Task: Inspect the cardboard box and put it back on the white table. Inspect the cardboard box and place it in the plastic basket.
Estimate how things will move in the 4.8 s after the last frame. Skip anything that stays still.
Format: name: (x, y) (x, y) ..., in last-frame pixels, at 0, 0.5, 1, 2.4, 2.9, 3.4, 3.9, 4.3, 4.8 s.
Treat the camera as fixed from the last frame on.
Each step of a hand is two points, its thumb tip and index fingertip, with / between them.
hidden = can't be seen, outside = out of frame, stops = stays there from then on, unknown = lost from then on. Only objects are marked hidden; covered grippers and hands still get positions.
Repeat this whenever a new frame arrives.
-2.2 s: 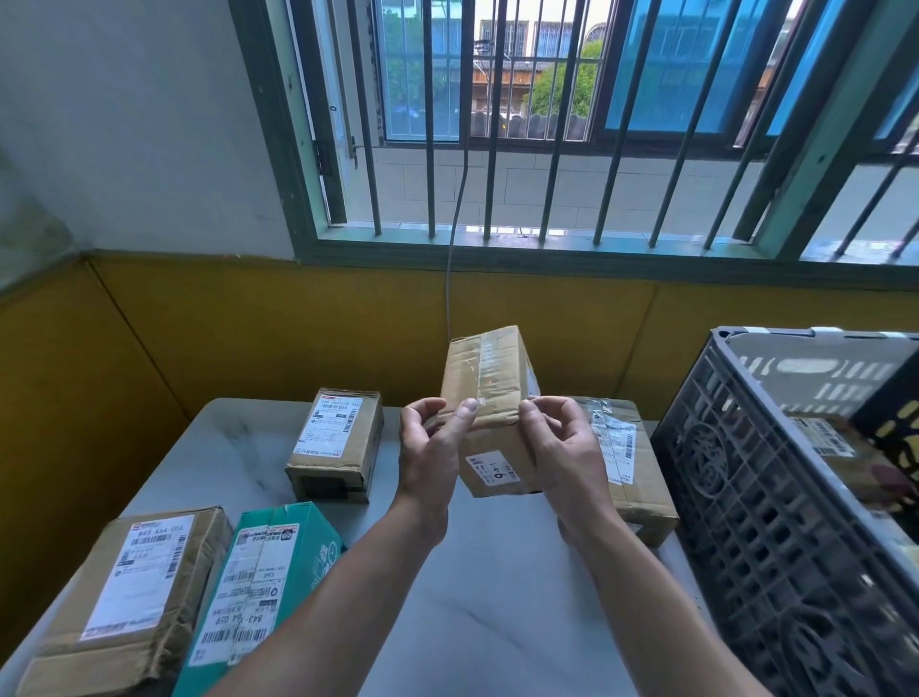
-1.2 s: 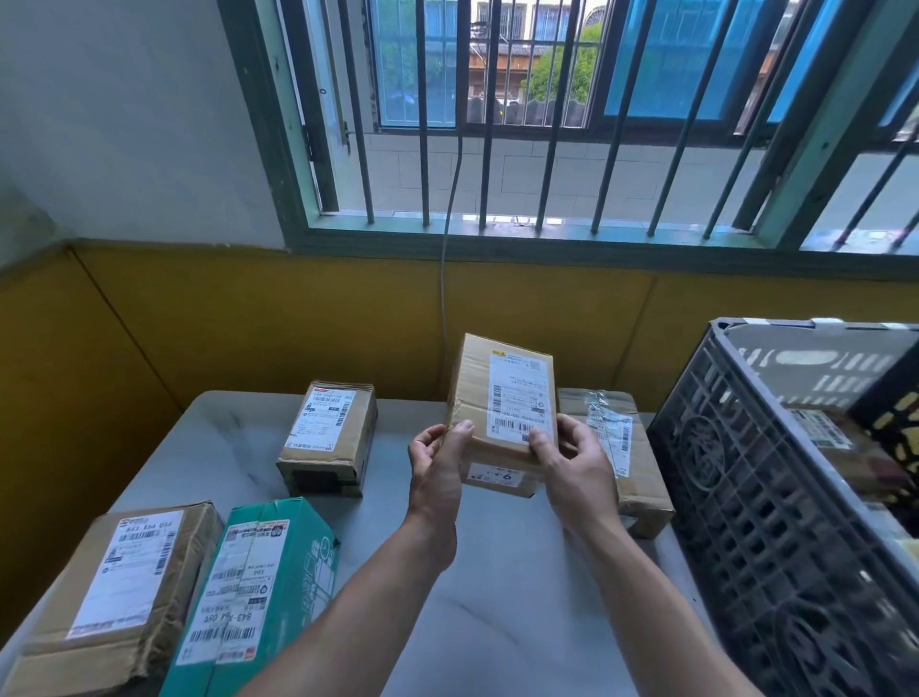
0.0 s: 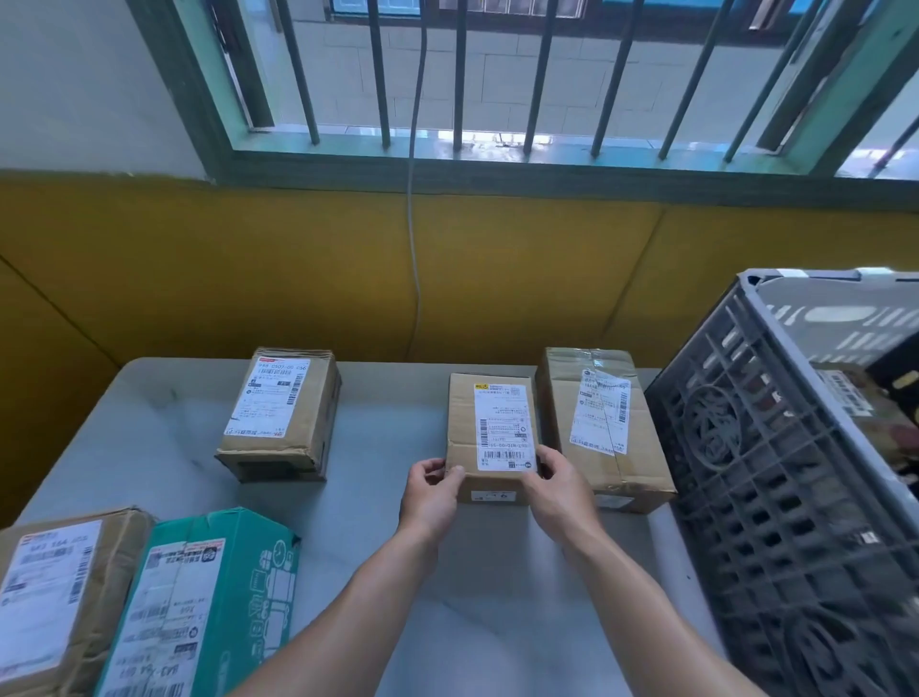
small cardboard box with yellow-marked label: (492, 435) (471, 684) stops
cardboard box with red-marked label and black tape: (280, 412) (280, 412) (282, 409) (406, 373) (464, 384) (471, 387) (467, 419) (467, 447) (468, 464)
left hand: (457, 465)/(447, 463) (378, 434)/(374, 427) (233, 395)/(213, 390) (349, 418)/(345, 393) (412, 446)/(407, 397) (441, 431)/(419, 380) (434, 429)/(434, 398) (432, 428)/(435, 401) (439, 419)/(420, 397)
right hand: (521, 468)/(508, 451) (458, 445)/(445, 411) (285, 455)/(304, 426) (410, 427)/(438, 388) (498, 471)/(514, 401) (509, 465)/(526, 395) (483, 461)/(520, 391) (484, 456)/(518, 389) (507, 423)/(518, 386)

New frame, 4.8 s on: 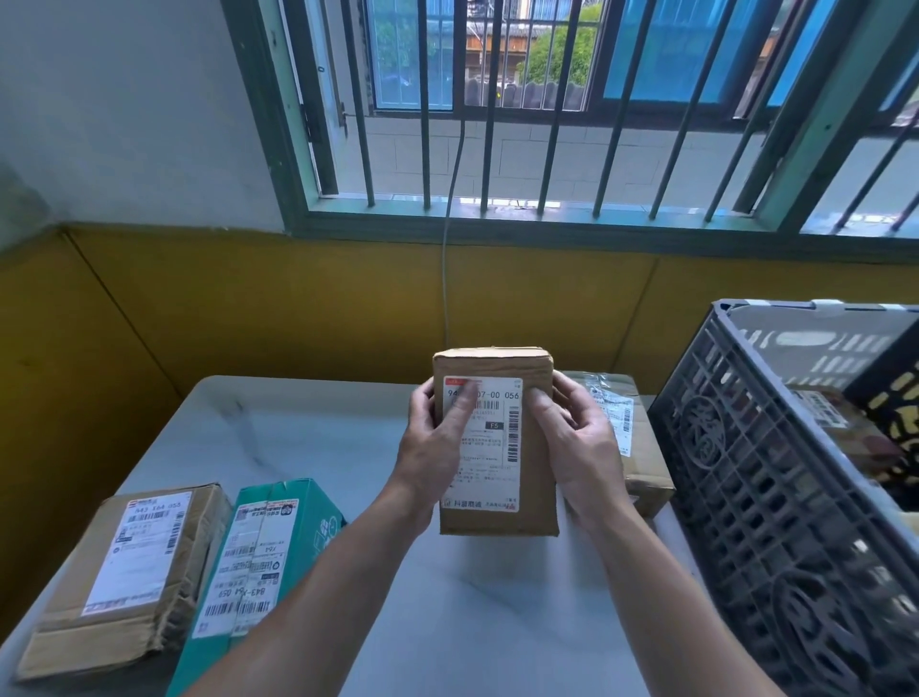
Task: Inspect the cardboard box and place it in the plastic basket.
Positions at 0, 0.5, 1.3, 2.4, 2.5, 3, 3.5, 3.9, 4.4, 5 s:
cardboard box with red-marked label and black tape: (495, 440) (499, 442) (488, 422) (491, 416) (490, 419) (492, 424) (493, 412) (494, 410) (491, 406) (488, 418)
left hand: (480, 380)/(462, 378) (466, 384)/(462, 369) (465, 388)/(448, 356) (445, 367)/(436, 354) (441, 365)/(441, 369) (455, 381)/(444, 362) (442, 371)/(475, 357) (466, 392)/(483, 358) (468, 386)/(456, 358) (462, 393)/(441, 367)
right hand: (528, 390)/(536, 368) (534, 390)/(539, 380) (526, 397)/(532, 376) (527, 392)/(529, 364) (523, 395)/(526, 368) (528, 389)/(538, 377) (538, 386)/(539, 362) (535, 391)/(540, 362) (519, 403)/(532, 367) (528, 409)/(529, 389)

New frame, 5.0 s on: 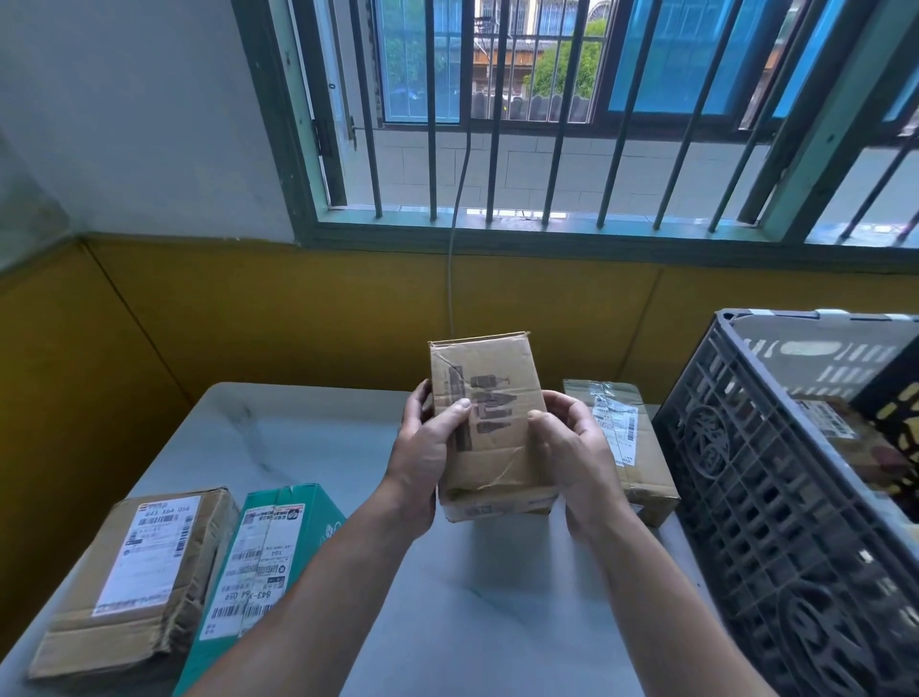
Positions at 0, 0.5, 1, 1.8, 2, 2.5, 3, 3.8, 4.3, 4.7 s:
cardboard box with red-marked label and black tape: (491, 425) (497, 436) (495, 449) (478, 459) (481, 455) (483, 456) (485, 451) (490, 427) (488, 428) (496, 425)
left hand: (466, 400)/(445, 375) (460, 394)/(444, 378) (457, 384)/(449, 377) (432, 371)/(437, 379) (415, 376)/(436, 379) (430, 370)/(420, 370) (485, 395)/(437, 379) (483, 415)/(452, 381) (478, 401)/(463, 379) (502, 410)/(473, 373)
right hand: (531, 416)/(531, 397) (531, 402)/(537, 400) (536, 396)/(535, 395) (540, 384)/(529, 410) (523, 389)/(530, 383) (515, 399)/(525, 393) (512, 415)/(521, 395) (510, 409)/(519, 391) (512, 413)/(516, 384) (528, 395)/(529, 379)

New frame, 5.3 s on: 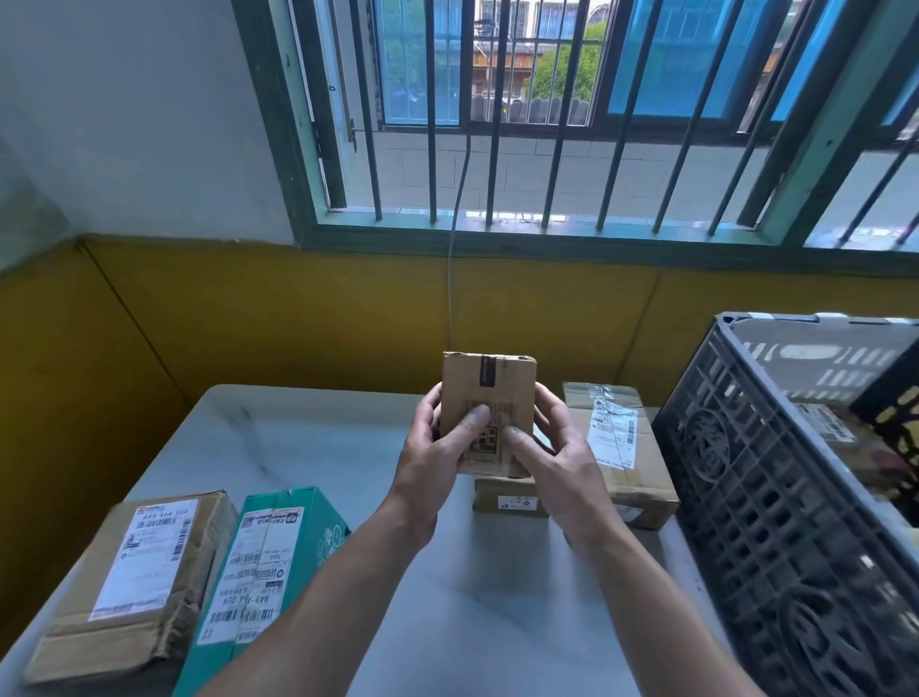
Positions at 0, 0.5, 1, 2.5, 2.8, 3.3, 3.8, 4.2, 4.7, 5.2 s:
cardboard box with red-marked label and black tape: (488, 414) (486, 388) (496, 405) (494, 404) (498, 413) (488, 424) (501, 426) (502, 432) (511, 473) (556, 456)
left hand: (484, 414)/(466, 383) (475, 396)/(460, 370) (496, 405)/(465, 374) (464, 423)/(451, 396) (465, 414)/(462, 397) (494, 425)/(448, 375) (499, 430)/(459, 406) (477, 426)/(452, 421) (463, 441)/(474, 431) (450, 406)/(487, 411)
right hand: (502, 427)/(521, 379) (489, 439)/(519, 377) (507, 425)/(528, 383) (506, 446)/(529, 385) (495, 466)/(528, 384) (501, 448)/(526, 390) (494, 447)/(509, 387) (485, 443)/(492, 398) (563, 411)/(572, 406) (606, 415)/(606, 400)

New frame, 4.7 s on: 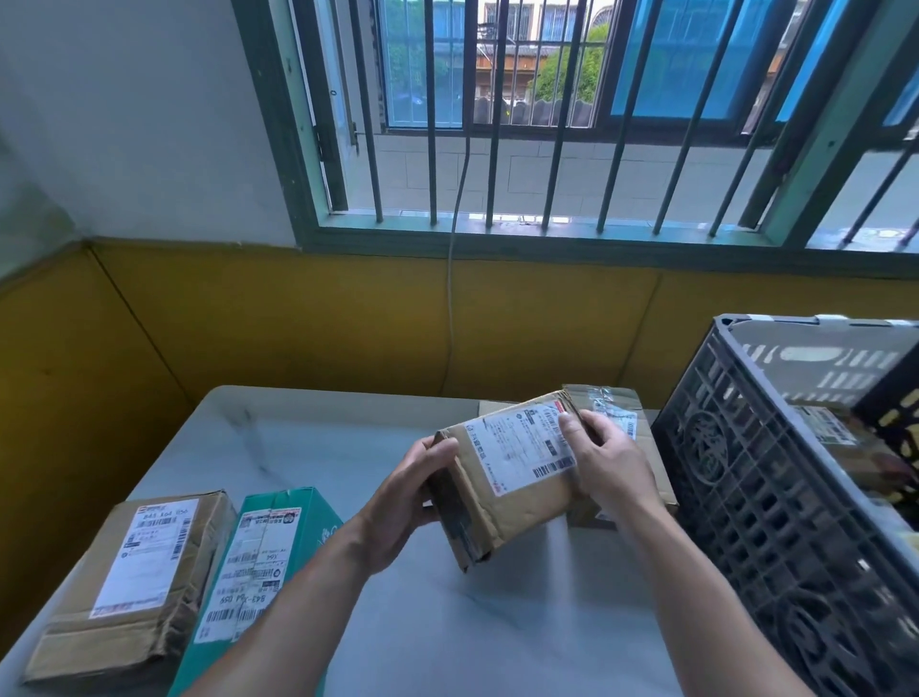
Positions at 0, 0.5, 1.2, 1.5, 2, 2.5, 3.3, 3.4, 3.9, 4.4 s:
cardboard box with red-marked label and black tape: (505, 474) (550, 457) (827, 414) outside outside outside outside stops
left hand: (458, 442)/(471, 433) (447, 407)/(484, 413) (636, 332)/(687, 341) (840, 303)/(854, 311) (859, 374)/(840, 381) (839, 422)/(808, 421) (851, 454)/(828, 449) (858, 452)/(826, 447) (889, 409)/(867, 406) (785, 395)/(808, 391)
right hand: (560, 412)/(570, 408) (602, 417)/(603, 402) (891, 354)/(880, 342) outside outside outside outside outside outside (845, 397)/(834, 374)

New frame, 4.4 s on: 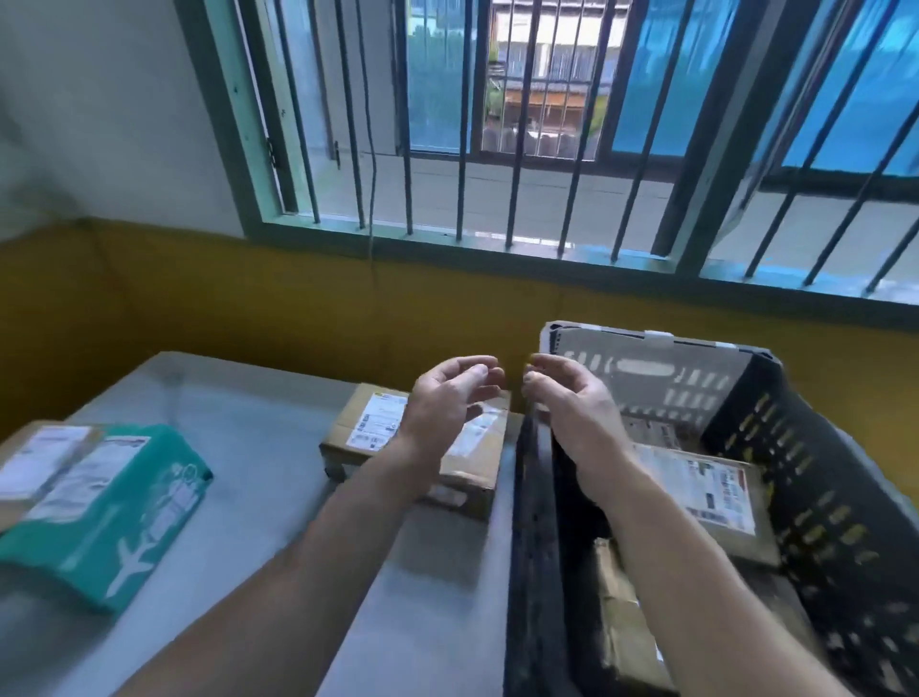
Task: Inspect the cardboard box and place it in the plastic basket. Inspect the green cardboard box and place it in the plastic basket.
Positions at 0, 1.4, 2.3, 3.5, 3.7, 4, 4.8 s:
green cardboard box: (112, 510) (171, 500) (292, 442) (278, 423) (277, 419) (266, 410) (277, 399)
left hand: (480, 369)/(499, 368) (123, 448)/(111, 421) (191, 400)/(230, 379) (206, 328)/(235, 322) (199, 334)/(236, 330) (188, 338)/(210, 331) (200, 334)/(220, 330)
right hand: (523, 375)/(525, 356) (183, 399)/(206, 392) (276, 379)/(317, 380) (257, 349)/(286, 352) (256, 341)/(275, 345) (227, 357)/(250, 346) (224, 352)/(267, 341)

